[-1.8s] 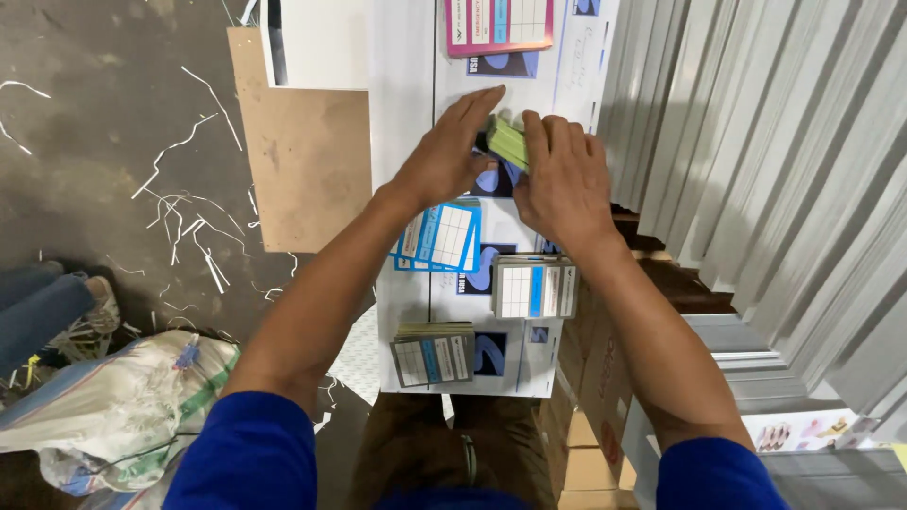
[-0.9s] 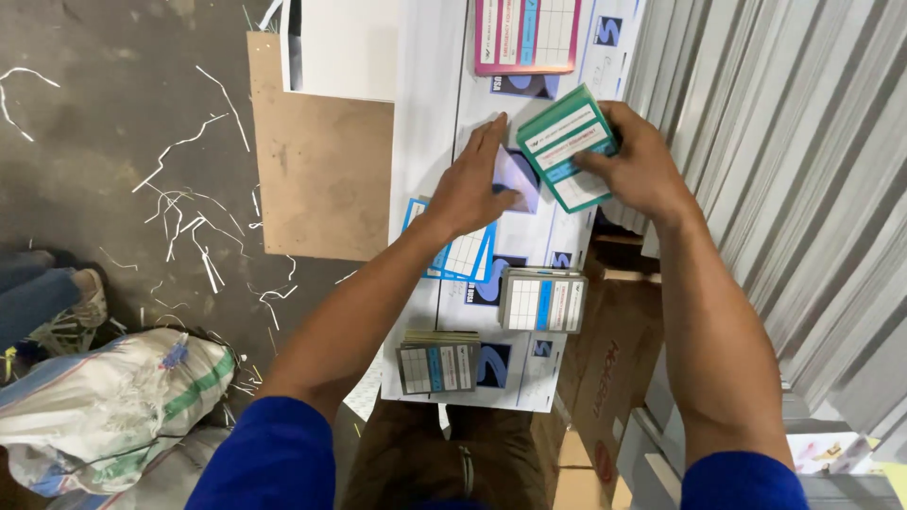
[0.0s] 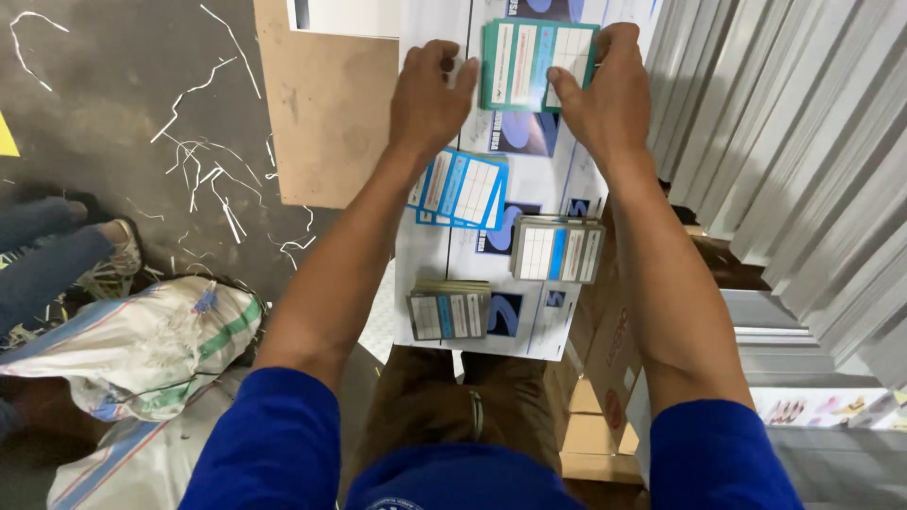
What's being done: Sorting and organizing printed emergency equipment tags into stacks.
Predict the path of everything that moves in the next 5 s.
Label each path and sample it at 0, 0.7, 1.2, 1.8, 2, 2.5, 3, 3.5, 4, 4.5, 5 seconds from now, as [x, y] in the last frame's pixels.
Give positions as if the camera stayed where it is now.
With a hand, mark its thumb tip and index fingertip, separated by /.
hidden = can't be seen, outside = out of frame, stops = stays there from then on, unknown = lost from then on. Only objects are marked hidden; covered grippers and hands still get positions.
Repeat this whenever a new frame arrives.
stack of green-bordered tags: [540, 65] [531, 86] stops
stack of blue-bordered tags: [461, 188] [462, 181] [499, 152] [496, 153] [494, 173] stops
stack of grey-bordered tags: [448, 312] [448, 312] [448, 312] [448, 312] [448, 312] [448, 312] [448, 319] [447, 319] [473, 325] [542, 318] [545, 326]
left hand: [473, 62]/[454, 50] [436, 186]/[422, 181] [461, 159]/[449, 149] [467, 196]/[456, 143] [429, 185]/[416, 157] [388, 299]/[385, 290] [423, 330]/[418, 312] [423, 323]/[419, 309] [446, 328]/[436, 313] [514, 315]/[499, 302] [509, 313]/[504, 309]
right hand: [558, 75]/[604, 45] [482, 188]/[506, 172] [516, 160]/[543, 143] [524, 171]/[547, 129] [552, 162]/[560, 133] [515, 326]/[520, 305] [465, 335]/[483, 306] [468, 334]/[474, 312] [498, 335]/[513, 316] [564, 322]/[581, 307] [564, 347]/[588, 316]

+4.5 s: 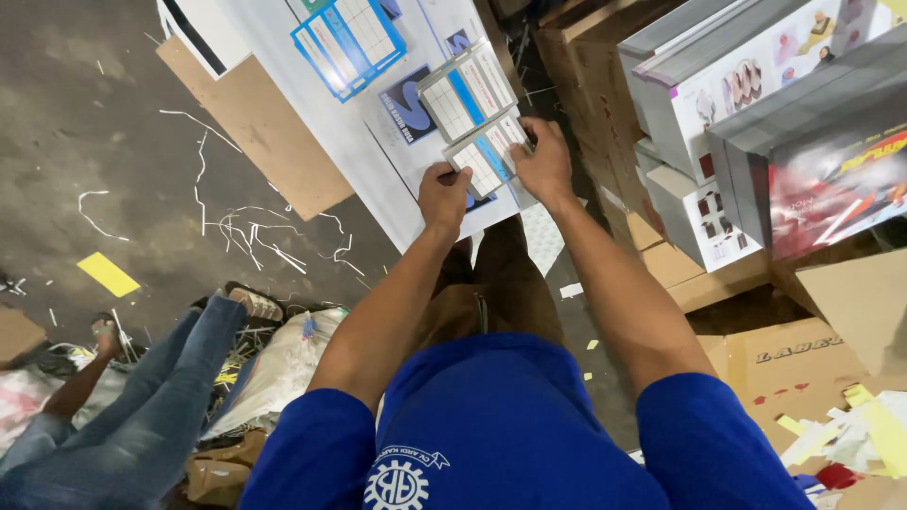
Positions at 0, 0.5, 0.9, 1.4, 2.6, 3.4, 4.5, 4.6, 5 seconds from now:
stack of blue-bordered tags: [349, 44] [349, 44] [349, 44] [341, 44] [328, 67] [343, 204] [363, 274] [375, 268] [426, 240]
stack of grey-bordered tags: [490, 154] [489, 158] [487, 157] [468, 168] [468, 168] [468, 168] hidden hidden hidden
left hand: [468, 170]/[454, 168] [461, 170]/[461, 171] [436, 169]/[436, 168] [314, 69]/[310, 69] [304, 83]/[307, 73] [285, 263]/[285, 189] [296, 316]/[328, 283] [304, 311]/[336, 282] [346, 297]/[388, 279]
right hand: [514, 146]/[522, 122] [520, 166]/[524, 124] [534, 146]/[540, 108] [376, 50]/outside [331, 66]/[341, 21] [389, 178]/[352, 140] [414, 173]/[346, 198] [424, 164]/[359, 193] [486, 134]/[425, 162]

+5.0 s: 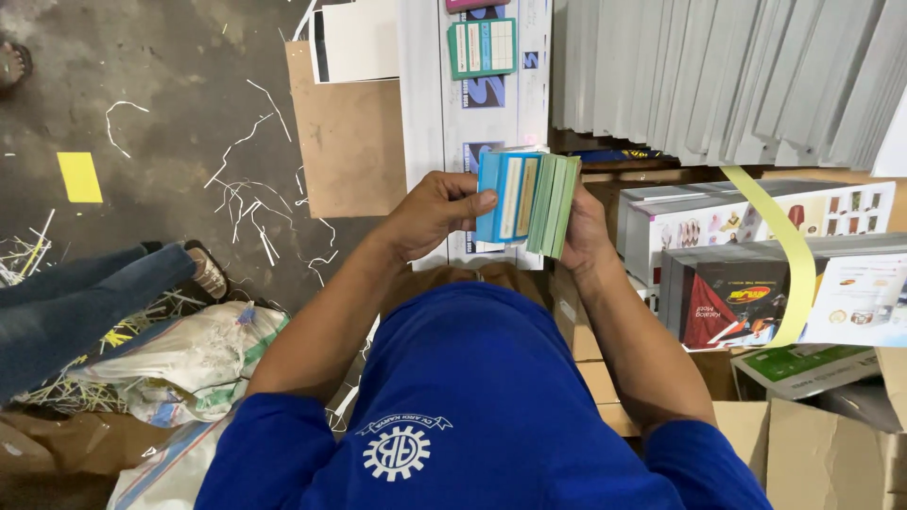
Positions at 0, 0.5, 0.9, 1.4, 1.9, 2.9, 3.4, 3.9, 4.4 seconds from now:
stack of blue-bordered tags: [524, 200] [529, 190] [508, 161] [487, 184] [506, 203] [501, 209] [501, 210] [517, 216] [516, 209]
left hand: [489, 195]/[505, 203] [489, 173]/[513, 173] [515, 242]/[503, 168] [512, 244]/[463, 111] [520, 268]/[496, 162] [514, 269]/[497, 186] [513, 269]/[497, 171] [515, 282]/[500, 154] [525, 276]/[500, 139]
right hand: [574, 166]/[531, 169] [587, 159]/[539, 162] [568, 154]/[527, 148] [527, 168]/[485, 176] [524, 177]/[492, 180] [517, 184]/[491, 181] [517, 181]/[486, 186] [524, 190]/[490, 191] [528, 182]/[491, 180]

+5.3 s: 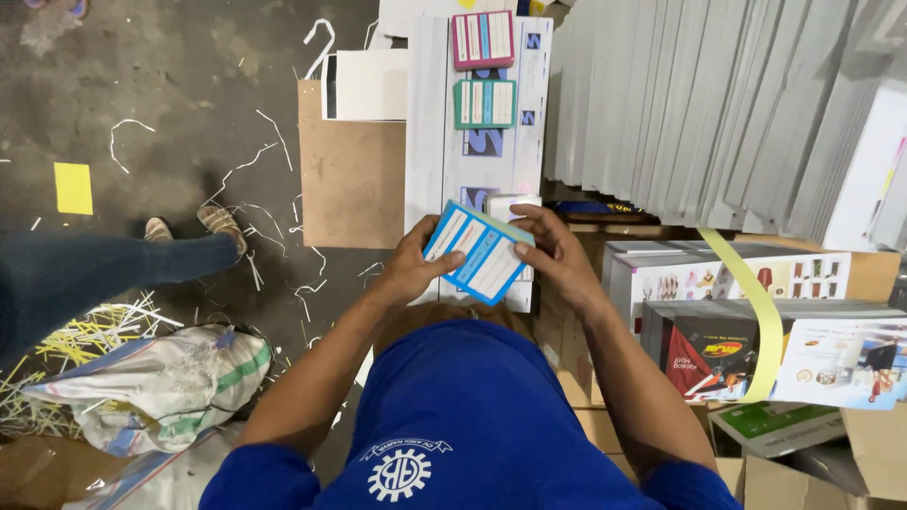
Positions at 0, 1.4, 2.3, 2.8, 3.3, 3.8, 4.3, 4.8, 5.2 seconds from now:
stack of blue-bordered tags: [479, 252] [462, 271] [486, 154] [482, 164] stops
left hand: [463, 255]/[457, 228] [446, 270]/[440, 247] [341, 309]/[341, 304] [258, 335]/[264, 328] [259, 336]/[265, 336] [274, 296]/[273, 293] [213, 94]/[214, 99] [175, 33]/[177, 44] outside
right hand: [520, 241]/[516, 212] [470, 270]/[476, 241] [482, 163]/[499, 171] [491, 163]/[493, 162] [502, 154]/[512, 148] [464, 195]/[520, 187] [456, 70]/[508, 27] [539, 45]/outside outside

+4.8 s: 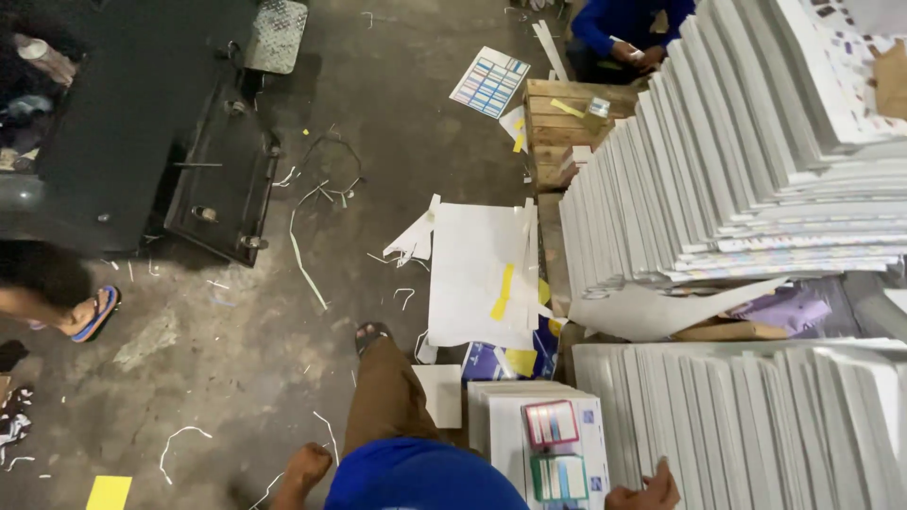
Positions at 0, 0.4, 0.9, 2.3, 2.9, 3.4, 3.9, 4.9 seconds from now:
left hand: [331, 453]/[327, 456] [312, 284]/[310, 291] [350, 120]/[347, 130] [478, 27]/[473, 33] [545, 71]/[538, 77] [534, 99]/[525, 101] [524, 95]/[520, 94] [529, 95]/[527, 95]
right hand: [638, 488]/[669, 462] [532, 346]/[551, 332] [499, 259]/[511, 249] [548, 57]/[548, 57] [550, 81]/[544, 84] [550, 105]/[549, 109] [543, 89]/[544, 92] [587, 105]/[604, 108]

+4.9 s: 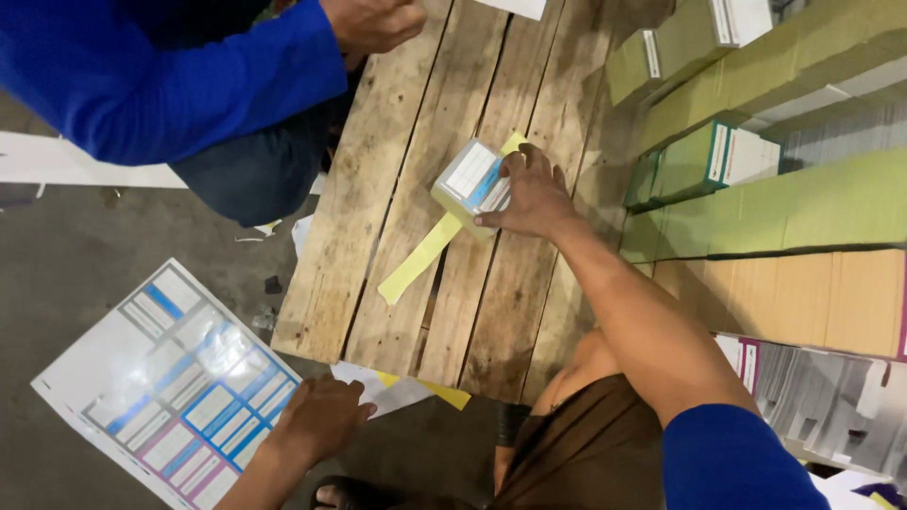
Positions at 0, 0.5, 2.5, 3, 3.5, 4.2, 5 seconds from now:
left hand: [373, 408]/[357, 397] [369, 408]/[353, 397] [397, 470]/[392, 474] [420, 484]/[419, 463] [422, 460]/[418, 456] [419, 476]/[404, 439] [420, 472]/[414, 458]
right hand: [481, 222]/[506, 166] [480, 224]/[501, 169] [549, 227]/[519, 223] unknown

